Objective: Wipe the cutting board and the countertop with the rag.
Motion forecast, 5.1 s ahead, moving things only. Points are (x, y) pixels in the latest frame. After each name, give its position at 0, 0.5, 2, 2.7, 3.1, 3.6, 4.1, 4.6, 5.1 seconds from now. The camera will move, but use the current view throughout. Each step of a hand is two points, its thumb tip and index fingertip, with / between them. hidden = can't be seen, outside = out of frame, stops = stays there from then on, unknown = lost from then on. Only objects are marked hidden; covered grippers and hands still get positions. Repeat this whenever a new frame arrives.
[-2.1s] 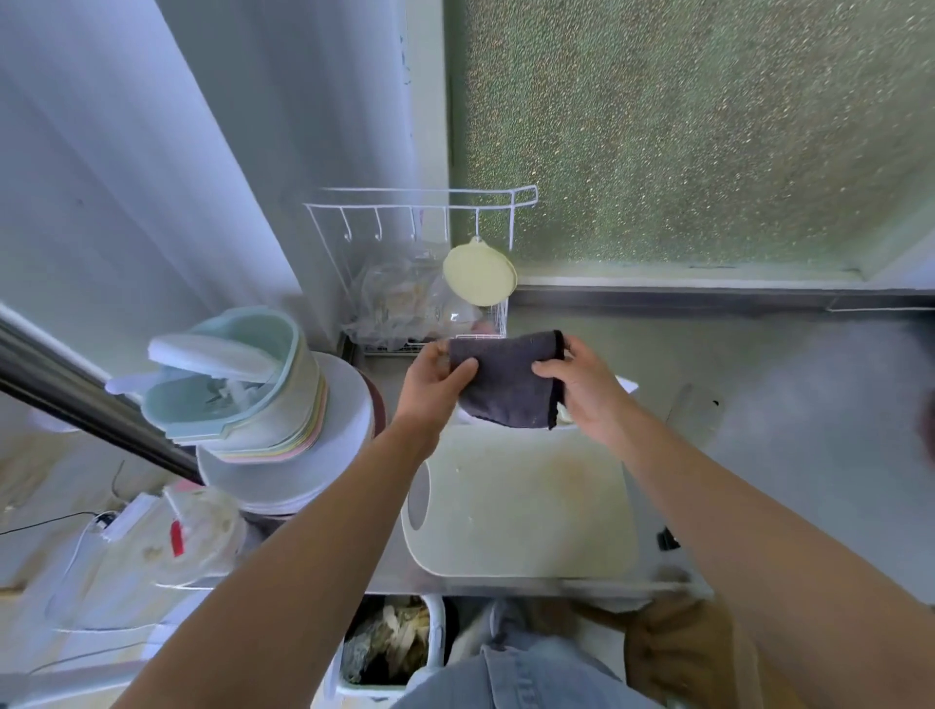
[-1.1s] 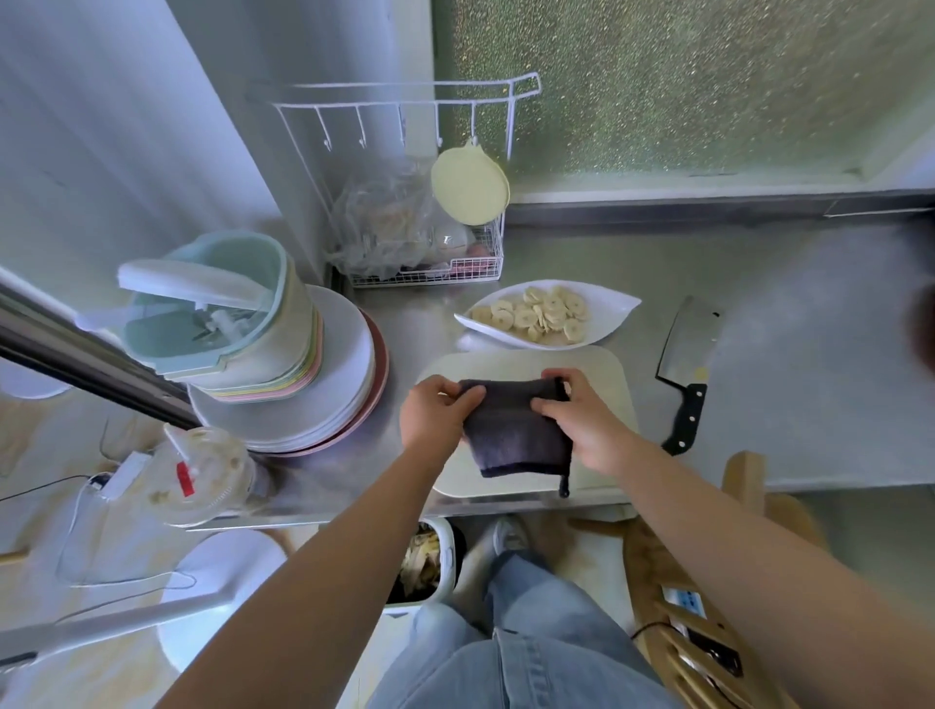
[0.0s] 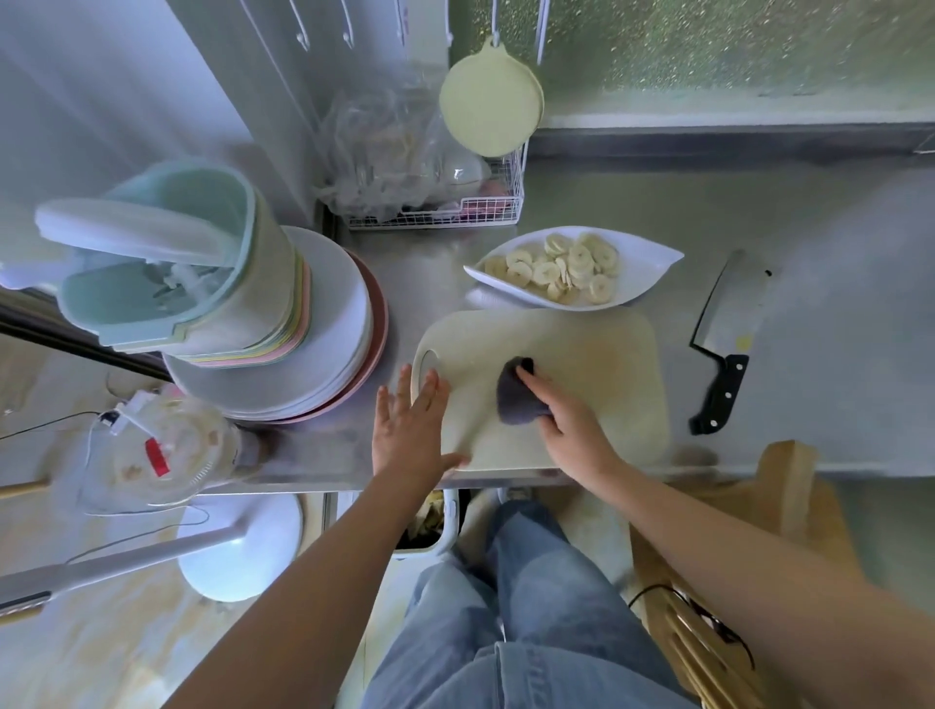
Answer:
dark gray rag: (517, 392) (518, 386) (529, 387) (532, 428) (538, 399) (499, 383) (454, 399) (582, 391) (592, 396)
left hand: (468, 450)/(441, 371) (466, 447)/(442, 369) (451, 475)/(410, 386) (452, 475)/(409, 386) (437, 476)/(408, 392) (434, 471)/(393, 388) (434, 468)/(390, 387) (439, 464)/(430, 393) (439, 462)/(423, 388)
right hand: (547, 409)/(527, 364) (544, 402)/(520, 367) (555, 396)/(520, 371) (554, 442)/(535, 409) (549, 400)/(543, 363) (515, 408)/(503, 374) (485, 415)/(454, 391) (592, 416)/(587, 380) (603, 421)/(601, 386)

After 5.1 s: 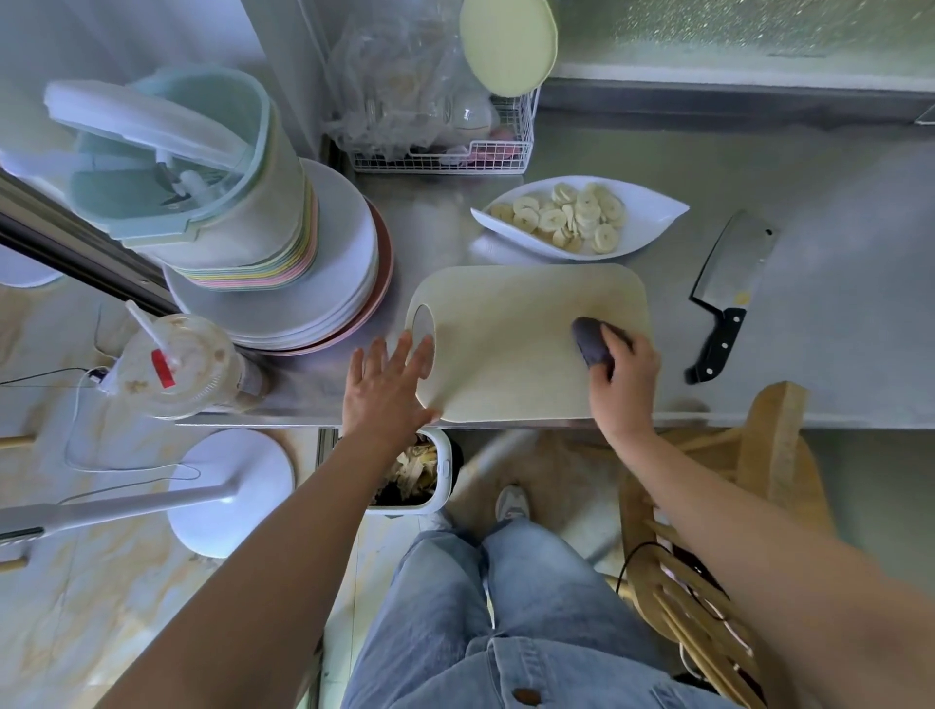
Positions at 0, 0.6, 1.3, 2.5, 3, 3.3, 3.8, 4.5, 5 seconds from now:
dark gray rag: (593, 342) (592, 286) (528, 371) (422, 367) (420, 415) (475, 444) (476, 459) (538, 429) (609, 355)
pale cream cutting board: (529, 344) (529, 344) (529, 344) (564, 323) (570, 323) (559, 360) (501, 357) (490, 392) (507, 367)
left hand: (441, 401)/(427, 326) (438, 407)/(396, 322) (437, 406)/(391, 319) (413, 381)/(412, 345) (399, 414)/(409, 370) (442, 361)/(492, 392) (440, 408)/(457, 416) (402, 434)/(413, 431) (426, 403)/(422, 416)
right hand: (603, 366)/(602, 333) (591, 309)/(600, 285) (545, 391)/(526, 363) (538, 381)/(517, 330) (522, 353)/(518, 320) (512, 413)/(500, 397) (472, 457)/(488, 443) (539, 449)/(533, 413) (618, 366)/(627, 350)

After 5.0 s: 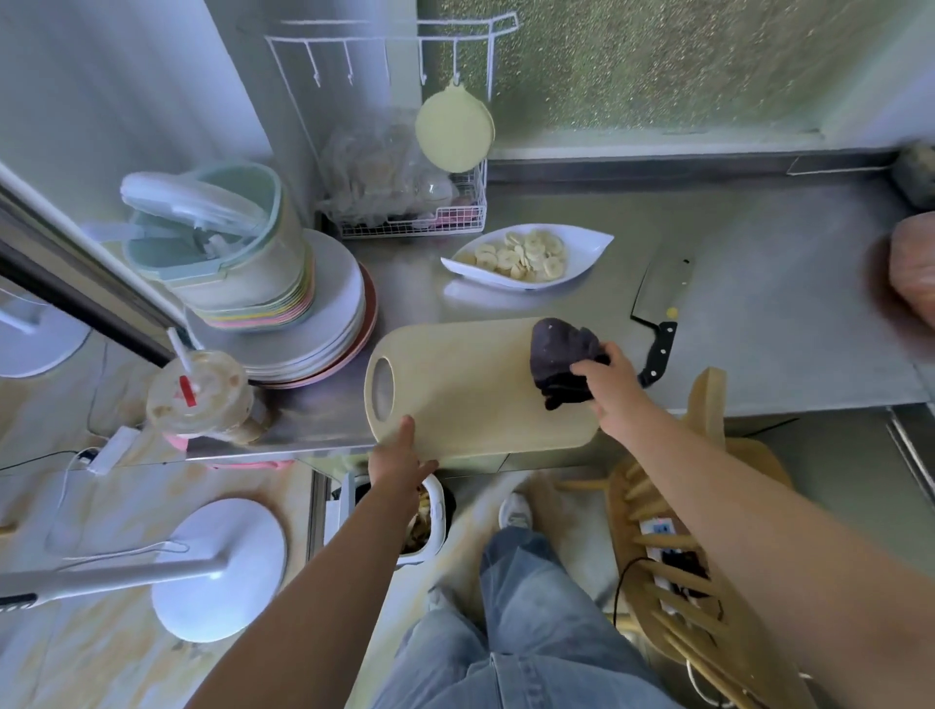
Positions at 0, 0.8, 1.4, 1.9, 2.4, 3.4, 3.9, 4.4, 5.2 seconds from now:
dark gray rag: (562, 360) (548, 331) (488, 369) (327, 530) (322, 546) (319, 524) (377, 518) (322, 513) (333, 498)
black-handled cleaver: (660, 314) (659, 300) (604, 321) (414, 519) (412, 587) (414, 534) (420, 543) (418, 521) (429, 440)
left hand: (413, 417)/(410, 433) (534, 323)/(535, 321) (472, 359)/(473, 356) (330, 539)/(316, 530) (312, 553)/(304, 544) (313, 536)/(312, 526) (369, 528)/(362, 509) (316, 525)/(308, 520) (310, 499)/(330, 490)
right hand: (571, 368)/(576, 353) (640, 324)/(654, 301) (599, 337)/(606, 319) (413, 561)/(412, 573) (420, 622)/(430, 632) (455, 551)/(434, 515) (451, 548)/(416, 536) (463, 531)/(434, 525) (465, 491)/(443, 468)

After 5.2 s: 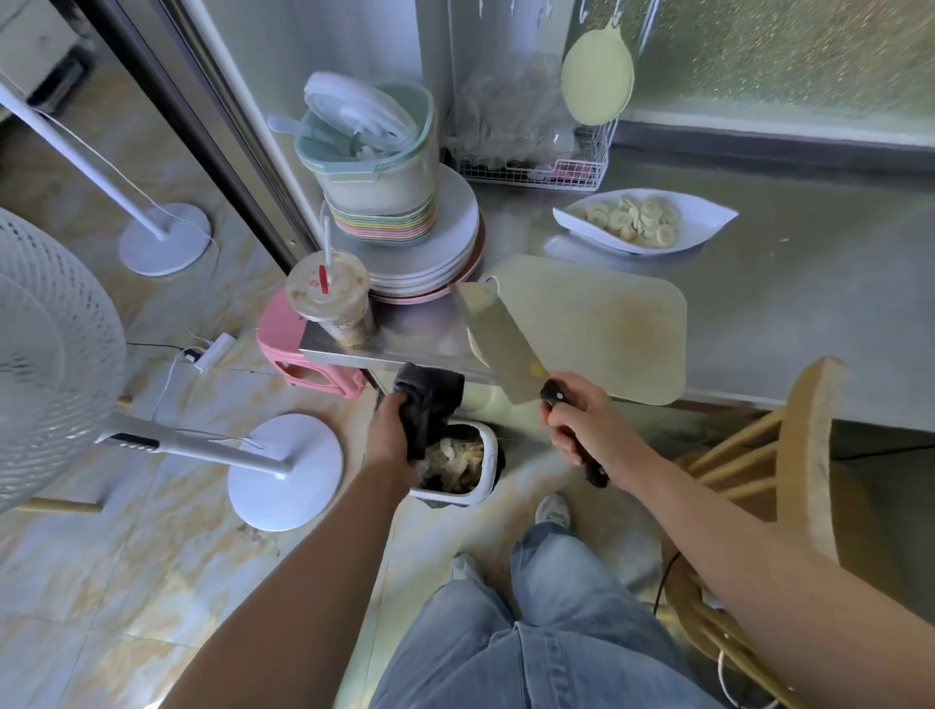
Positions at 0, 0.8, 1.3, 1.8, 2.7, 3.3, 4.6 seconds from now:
dark gray rag: (427, 402) (654, 272) (686, 266) (701, 258) (800, 236) (757, 240) (784, 303)
black-handled cleaver: (523, 367) (810, 278) (847, 330) (860, 332) (874, 332) stops
white leaf-shaped dish of banana slices: (643, 221) (643, 221) (643, 221) (643, 221) (630, 232) (584, 223) (588, 209)
left hand: (407, 397)/(425, 394) (651, 257)/(654, 255) (683, 249)/(688, 245) (702, 241)/(705, 240) (577, 221)/(549, 234) (538, 233)/(527, 243) (674, 273)/(668, 277)
right hand: (550, 419)/(533, 394) (819, 290)/(821, 289) (850, 338)/(881, 338) (853, 356)/(889, 344) (804, 258)/(813, 229) (781, 257)/(760, 240) (784, 286)/(797, 281)

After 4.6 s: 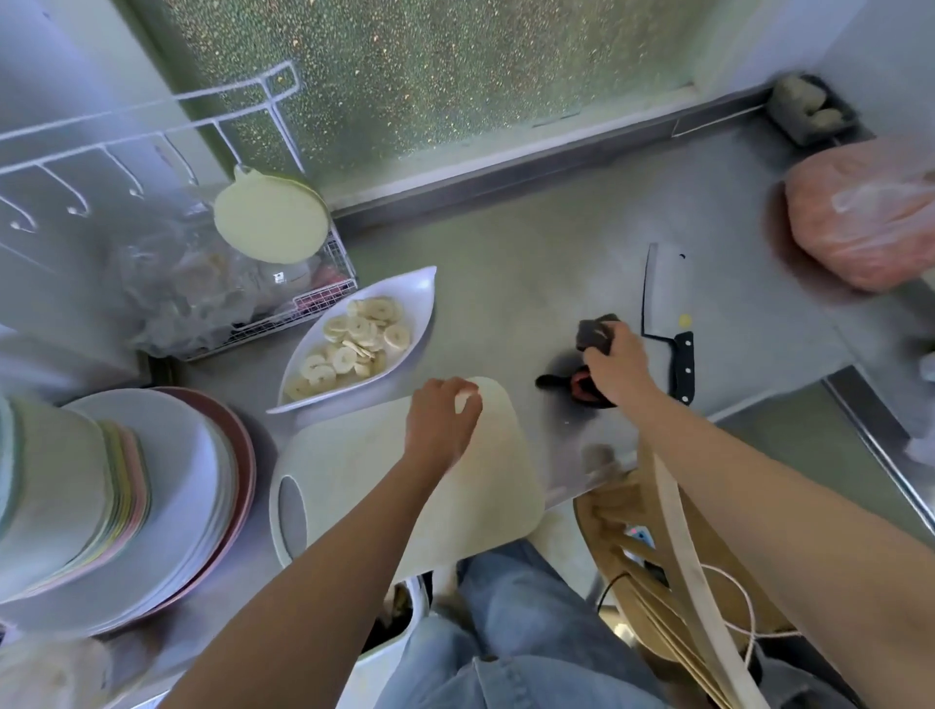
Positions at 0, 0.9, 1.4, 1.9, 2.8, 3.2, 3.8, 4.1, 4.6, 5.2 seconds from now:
dark gray rag: (592, 360) (564, 407) (530, 267) (499, 222) (503, 329) (538, 423) (548, 472) (545, 461) (548, 490) (412, 584)
pale cream cutting board: (409, 482) (409, 482) (409, 482) (409, 482) (409, 482) (409, 482) (384, 495) (385, 471) (390, 462) (394, 469)
left hand: (477, 392)/(475, 387) (423, 450)/(399, 413) (437, 337)/(388, 274) (419, 261)/(400, 277) (415, 348)/(413, 334) (418, 450)/(418, 429) (413, 581)/(390, 507) (422, 558)/(390, 485) (395, 558)/(350, 516) outside/(259, 692)
right hand: (584, 348)/(592, 328) (566, 399)/(564, 371) (526, 270)/(539, 245) (495, 223)/(501, 199) (517, 324)/(488, 337) (555, 410)/(525, 426) (568, 473)/(545, 460) (566, 461)/(545, 439) (572, 491)/(551, 475) (436, 608)/(411, 568)

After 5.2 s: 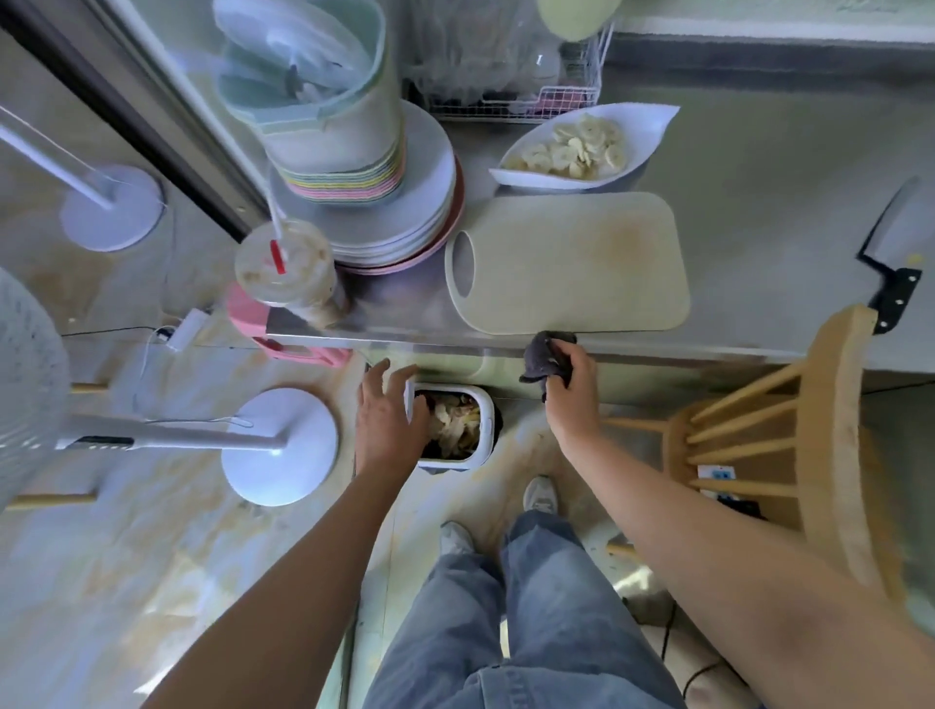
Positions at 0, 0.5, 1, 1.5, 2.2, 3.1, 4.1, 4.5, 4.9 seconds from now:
dark gray rag: (546, 358) (408, 404) (377, 432) (360, 423) (358, 419) (408, 424) (466, 392) (513, 349) (498, 323)
left hand: (416, 397)/(410, 368) (362, 406)/(381, 420) (357, 419)/(372, 410) (320, 405)/(353, 402) (312, 398)/(345, 394) (346, 432)/(317, 425) (405, 386)/(397, 385) (502, 328)/(519, 346) (478, 295)/(478, 305)
right hand: (560, 384)/(551, 347) (440, 398)/(415, 382) (391, 407)/(378, 373) (422, 389)/(429, 398) (444, 408)/(432, 372) (439, 417)/(434, 386) (528, 376)/(523, 365) (496, 318)/(481, 335) (511, 287)/(498, 284)

